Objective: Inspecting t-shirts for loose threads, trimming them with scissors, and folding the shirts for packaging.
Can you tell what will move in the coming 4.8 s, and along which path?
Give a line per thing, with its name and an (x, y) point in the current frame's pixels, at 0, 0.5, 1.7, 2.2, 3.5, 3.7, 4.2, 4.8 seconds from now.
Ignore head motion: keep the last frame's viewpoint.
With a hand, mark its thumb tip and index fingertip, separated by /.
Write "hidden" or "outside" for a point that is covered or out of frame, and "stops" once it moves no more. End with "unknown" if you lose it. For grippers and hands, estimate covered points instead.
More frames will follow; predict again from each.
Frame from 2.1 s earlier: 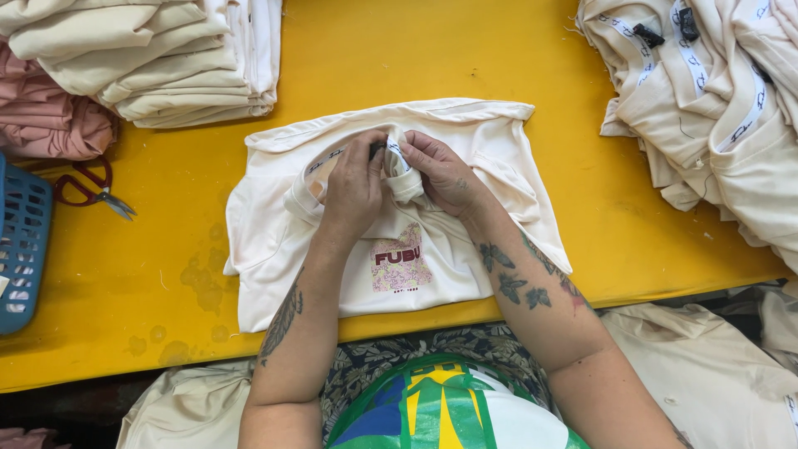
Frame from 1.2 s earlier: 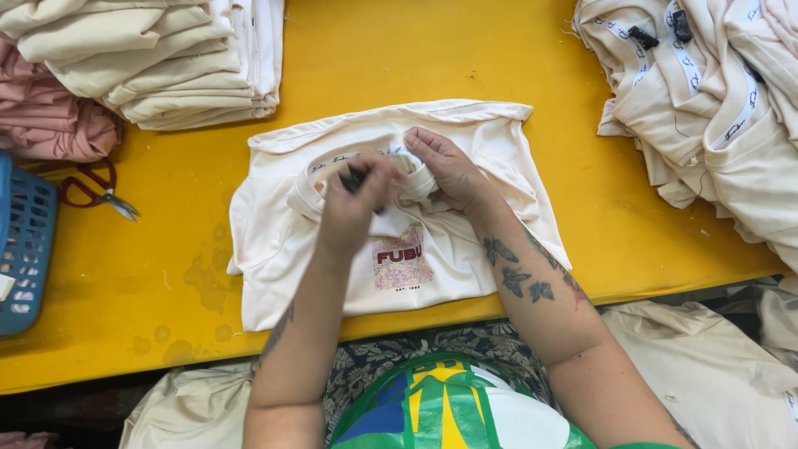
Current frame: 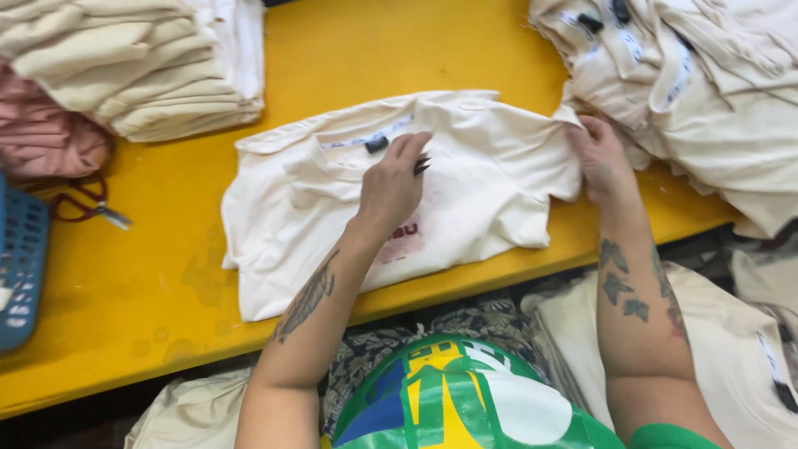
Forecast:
cream FUBU t-shirt: (418, 206) (394, 216) (381, 206) (381, 211) (386, 202) (385, 206) (379, 207) (386, 196)
black thread snips: (421, 163) hidden (360, 296) (384, 337) (351, 301) (376, 339) (297, 294) (216, 248)
left hand: (420, 164)/(430, 137) (422, 130)/(429, 128) (385, 290)/(380, 285) (388, 316)/(377, 332) (391, 297)/(384, 291) (388, 311)/(385, 323) (345, 291)/(333, 293) (230, 238)/(222, 235)
right hand: (562, 118)/(575, 115) (524, 175)/(499, 142) (434, 286)/(447, 242) (480, 298)/(493, 299) (493, 283)/(493, 269) (497, 275)/(509, 288) (436, 324)/(449, 294) (416, 204)/(419, 201)

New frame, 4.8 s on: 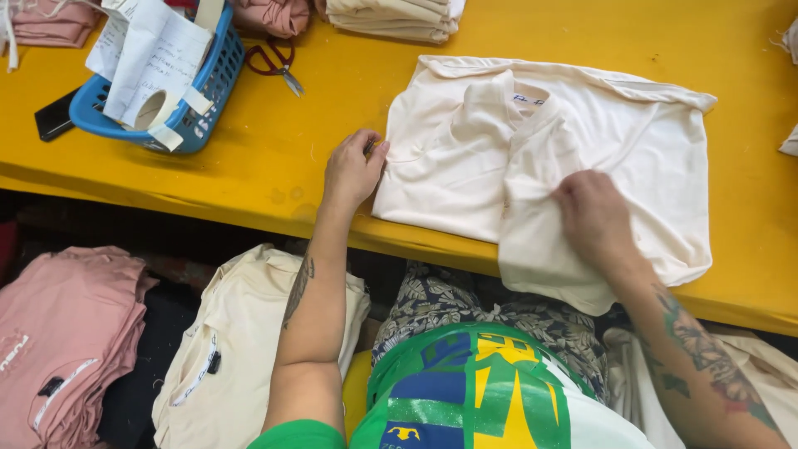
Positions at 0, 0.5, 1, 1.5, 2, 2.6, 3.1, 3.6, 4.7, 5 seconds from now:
cream FUBU t-shirt: (542, 168) (562, 150) (554, 156) (547, 155) (543, 154) (549, 158) (616, 130) (575, 100) (569, 96) (555, 96)
black thread snips: (370, 148) (435, 174) (385, 159) (344, 147) (373, 169) (414, 201) (325, 89) hidden (385, 117) (397, 114)
left hand: (387, 144)/(378, 140) (447, 159)/(456, 162) (450, 154)/(445, 142) (359, 147)/(364, 132) (326, 122)/(330, 120) (432, 215)/(439, 182) (342, 83)/(326, 33) outside (393, 85)/(388, 78) (403, 86)/(405, 73)
right hand: (568, 189)/(571, 188) (534, 158)/(524, 152) (502, 184)/(508, 160) (478, 201)/(465, 176) (462, 154)/(475, 126) (621, 194)/(662, 166) unknown

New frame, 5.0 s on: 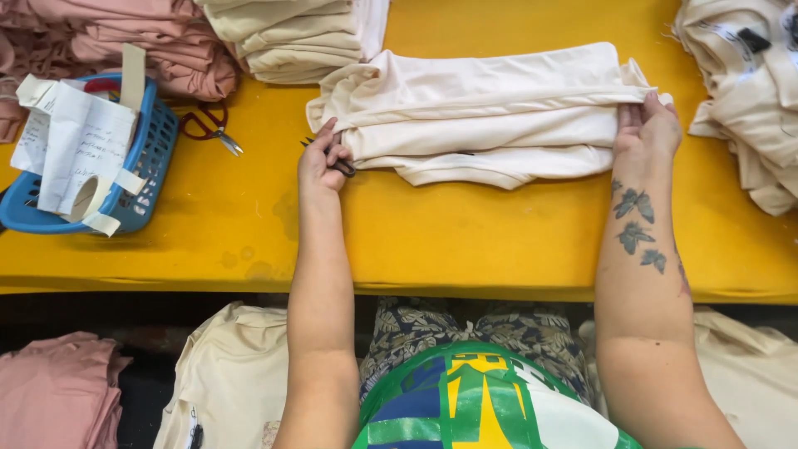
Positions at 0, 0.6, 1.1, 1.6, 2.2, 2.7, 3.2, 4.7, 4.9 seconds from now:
cream FUBU t-shirt: (480, 115) (487, 114) (478, 114) (473, 108) (488, 105) (498, 107) (496, 98) (501, 90) (505, 92)
black thread snips: (332, 158) (326, 152) (335, 143) (329, 139) (389, 120) (392, 136) stops
red-handled scissors: (214, 130) (214, 130) (214, 130) (214, 130) (214, 130) (214, 130) (234, 132) (413, 153) (424, 138)
left hand: (333, 130)/(333, 118) (322, 127)/(331, 116) (324, 122)/(327, 115) (325, 118)/(330, 112) (406, 127)/(393, 102) (385, 124)/(376, 93) (244, 139)/(245, 125) (397, 167)/(404, 132) (404, 146)/(413, 119)
right hand: (648, 93)/(666, 96) (654, 90)/(673, 93) (649, 78)/(670, 85) (537, 114)/(559, 83) (515, 124)/(518, 121) (504, 137)/(512, 135) (478, 128)/(473, 121) (493, 113)/(493, 111) (495, 111)/(495, 111)

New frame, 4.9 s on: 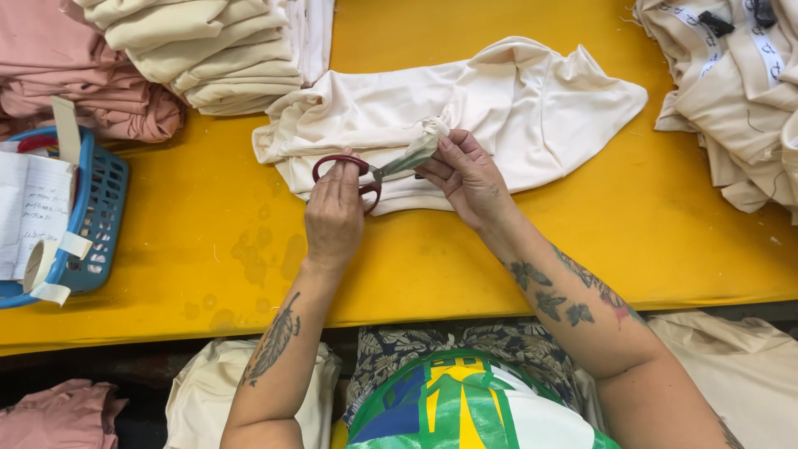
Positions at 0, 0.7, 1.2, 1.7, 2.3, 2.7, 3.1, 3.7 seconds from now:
black thread snips: (330, 184) (330, 184) (330, 184) (330, 184) (330, 184) (330, 184) (330, 184) (227, 183)
red-handled scissors: (372, 176) (375, 178) (379, 183) (383, 185) (387, 186) (337, 165) (216, 190) (219, 200)
left hand: (354, 183)/(356, 157) (363, 199)/(362, 161) (367, 214)/(366, 177) (371, 216)/(368, 180) (378, 219)/(372, 182) (336, 197)/(326, 178) (240, 198)/(231, 188) (252, 192)/(243, 170)
right hand: (444, 140)/(443, 139) (438, 145)/(441, 141) (428, 151)/(435, 145) (435, 145)/(447, 129) (429, 148)/(441, 123) (477, 120)/(491, 97) (637, 76)/(660, 75) (625, 78)/(653, 70)

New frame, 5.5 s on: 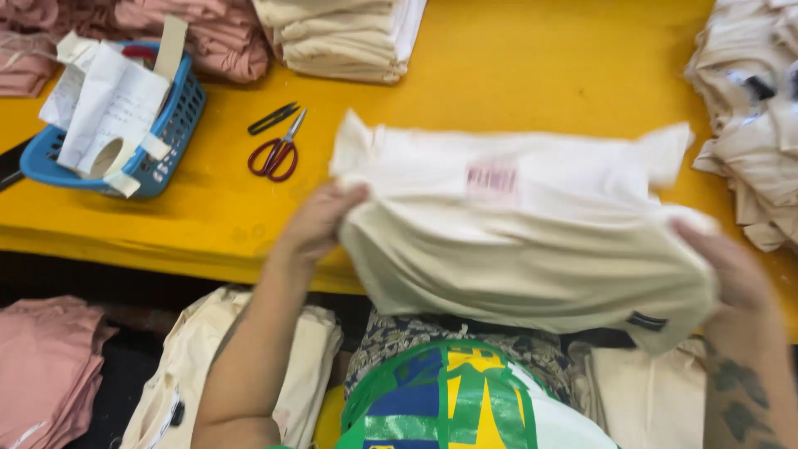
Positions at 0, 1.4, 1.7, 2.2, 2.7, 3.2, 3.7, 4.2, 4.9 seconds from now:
cream FUBU t-shirt: (514, 224) (456, 145) (390, 131) (387, 137) (533, 143) (551, 148) (504, 136) (533, 140) (501, 147)
left hand: (358, 186)/(375, 184) (404, 41)/(411, 59) (234, 67)/(252, 77) (221, 104)/(237, 107) (361, 105)/(346, 104) (533, 235)/(531, 197) (326, 147)/(327, 144) (440, 156)/(437, 155) (310, 131)/(313, 143)
right hand: (664, 220)/(647, 228) (523, 250)/(533, 227) (543, 206)/(545, 208) (547, 203)/(556, 220) unknown

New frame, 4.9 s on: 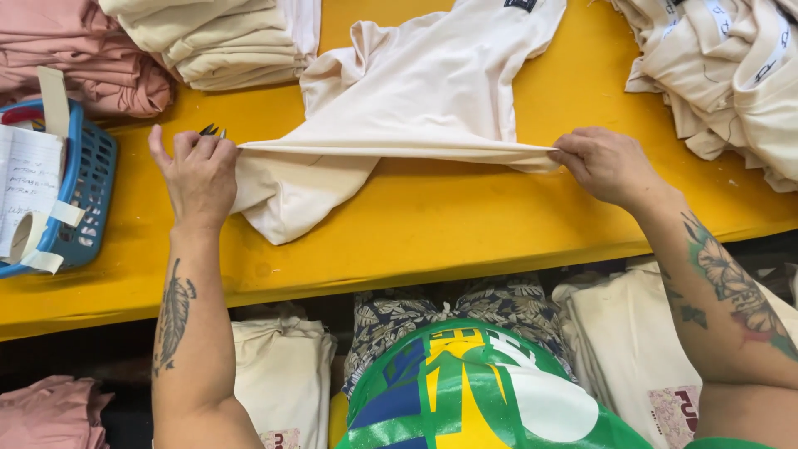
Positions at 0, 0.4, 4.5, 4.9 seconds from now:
cream FUBU t-shirt: (418, 112) (404, 220) (282, 261) (429, 86)
left hand: (217, 144)/(224, 156) (204, 217)/(208, 201) unknown
right hand: (553, 158)/(553, 164) (463, 157)/(485, 127) (459, 261)/(437, 254) outside

